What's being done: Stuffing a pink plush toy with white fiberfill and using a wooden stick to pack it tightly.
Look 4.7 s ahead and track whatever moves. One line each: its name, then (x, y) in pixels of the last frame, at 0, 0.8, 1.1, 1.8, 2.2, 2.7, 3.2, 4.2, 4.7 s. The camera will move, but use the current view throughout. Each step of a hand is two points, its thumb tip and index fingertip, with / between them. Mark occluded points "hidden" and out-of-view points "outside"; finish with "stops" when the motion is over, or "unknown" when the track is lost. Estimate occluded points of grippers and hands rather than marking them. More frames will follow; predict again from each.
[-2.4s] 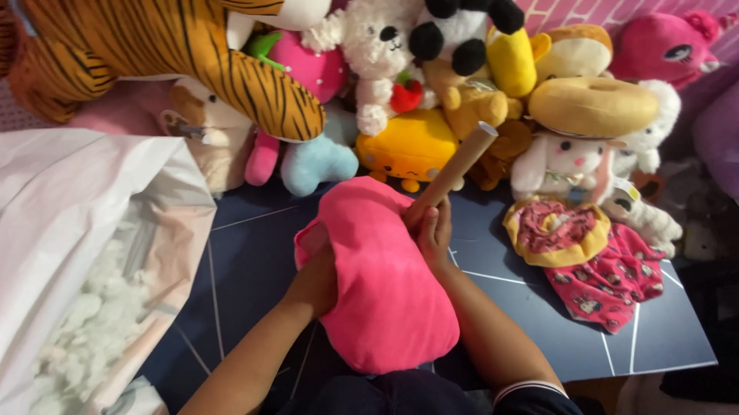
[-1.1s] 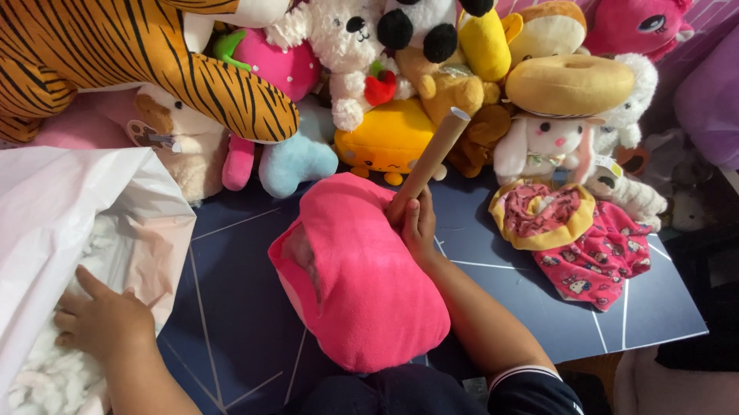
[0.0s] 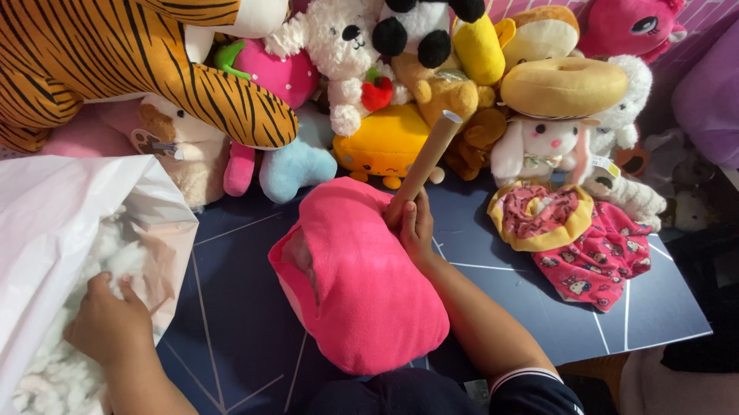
small handful of white fiberfill: hidden hidden hidden hidden hidden hidden hidden (163, 286) (297, 258)
left hand: (122, 284)/(111, 279) (328, 288)/(345, 248) (287, 304)/(291, 254) (150, 266)/(114, 259) (140, 244)/(108, 214) (124, 322)/(52, 304) (81, 349)/(41, 331) (172, 287)/(149, 289) (319, 305)/(323, 262)
right hand: (412, 205)/(406, 184) (414, 203)/(417, 178) stops

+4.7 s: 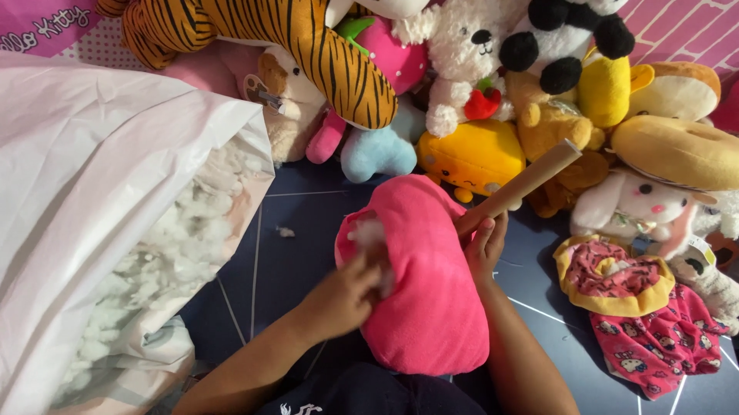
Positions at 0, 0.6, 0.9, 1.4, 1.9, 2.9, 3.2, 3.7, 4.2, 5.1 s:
brown stuffing stick: (517, 188) (482, 169) (427, 169) (427, 175) (427, 174) (429, 174) (427, 174) stops
large handful of white fiberfill: hidden hidden hidden hidden hidden hidden (195, 230) (268, 287) (364, 275) (358, 289)
left hand: (375, 291)/(394, 253) (392, 333)/(363, 334) (317, 250)/(315, 240) (297, 236)/(295, 230) (305, 256)/(310, 246) (210, 258)/(164, 227) (176, 245)/(175, 217) (272, 300)/(243, 295) (396, 332)/(380, 317) (311, 297)/(313, 274)
right hand: (491, 221)/(497, 198) (473, 225)/(473, 200) (452, 216)/(452, 198) (455, 216)/(446, 200) (456, 215)/(446, 200) (455, 217)/(447, 202) (455, 217)/(446, 203) (455, 217)/(447, 202) (448, 220)/(444, 203) (443, 225)/(442, 207)

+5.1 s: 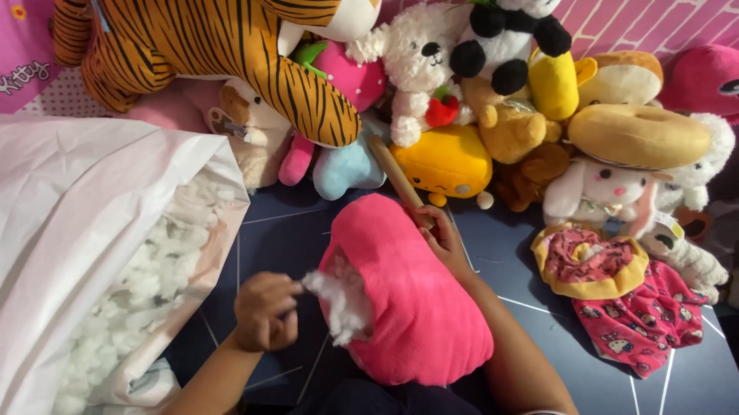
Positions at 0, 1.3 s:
pink plush toy shell: (404, 290) (365, 255)
brown stuffing stick: (401, 187) (568, 372)
large handful of white fiberfill: (339, 302) (386, 249)
left hand: (297, 316)/(297, 293) (303, 257)/(296, 256)
right hand: (422, 229)/(418, 211) (529, 252)/(549, 250)

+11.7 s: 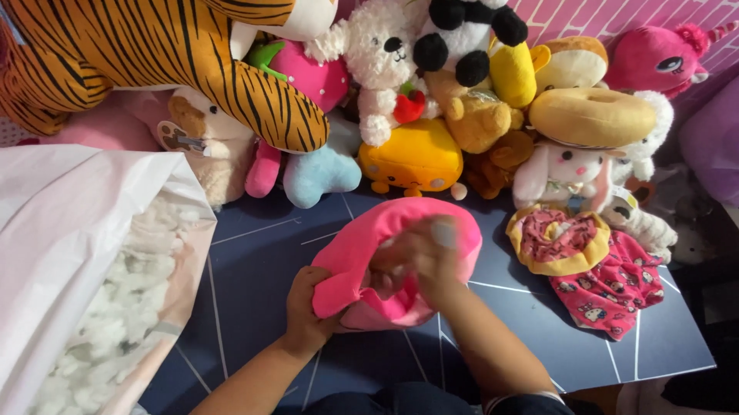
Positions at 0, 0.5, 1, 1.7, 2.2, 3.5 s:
brown stuffing stick: (420, 244) (469, 276) (489, 294) (409, 243) (458, 269) (478, 285)
right hand: (443, 238)/(436, 246) (430, 263)/(447, 256) (481, 268)/(484, 253) (395, 231)/(405, 228) (479, 294)/(490, 285) (496, 294)/(507, 279)

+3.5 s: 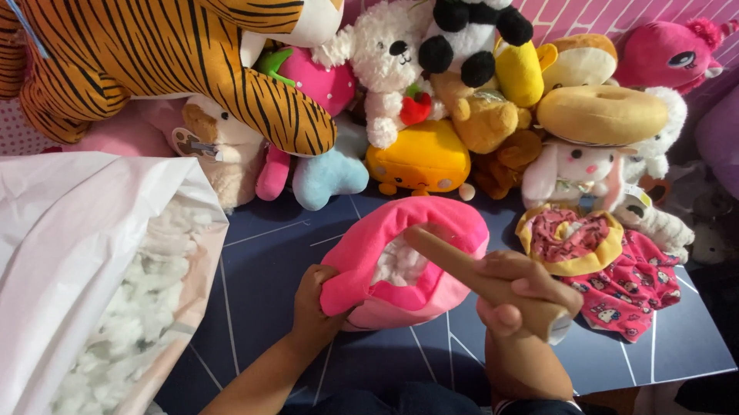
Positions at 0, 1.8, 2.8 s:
brown stuffing stick: (485, 280) (426, 234) (416, 245)
right hand: (503, 289)/(513, 274) (411, 232)/(430, 214) (398, 245)/(409, 235)

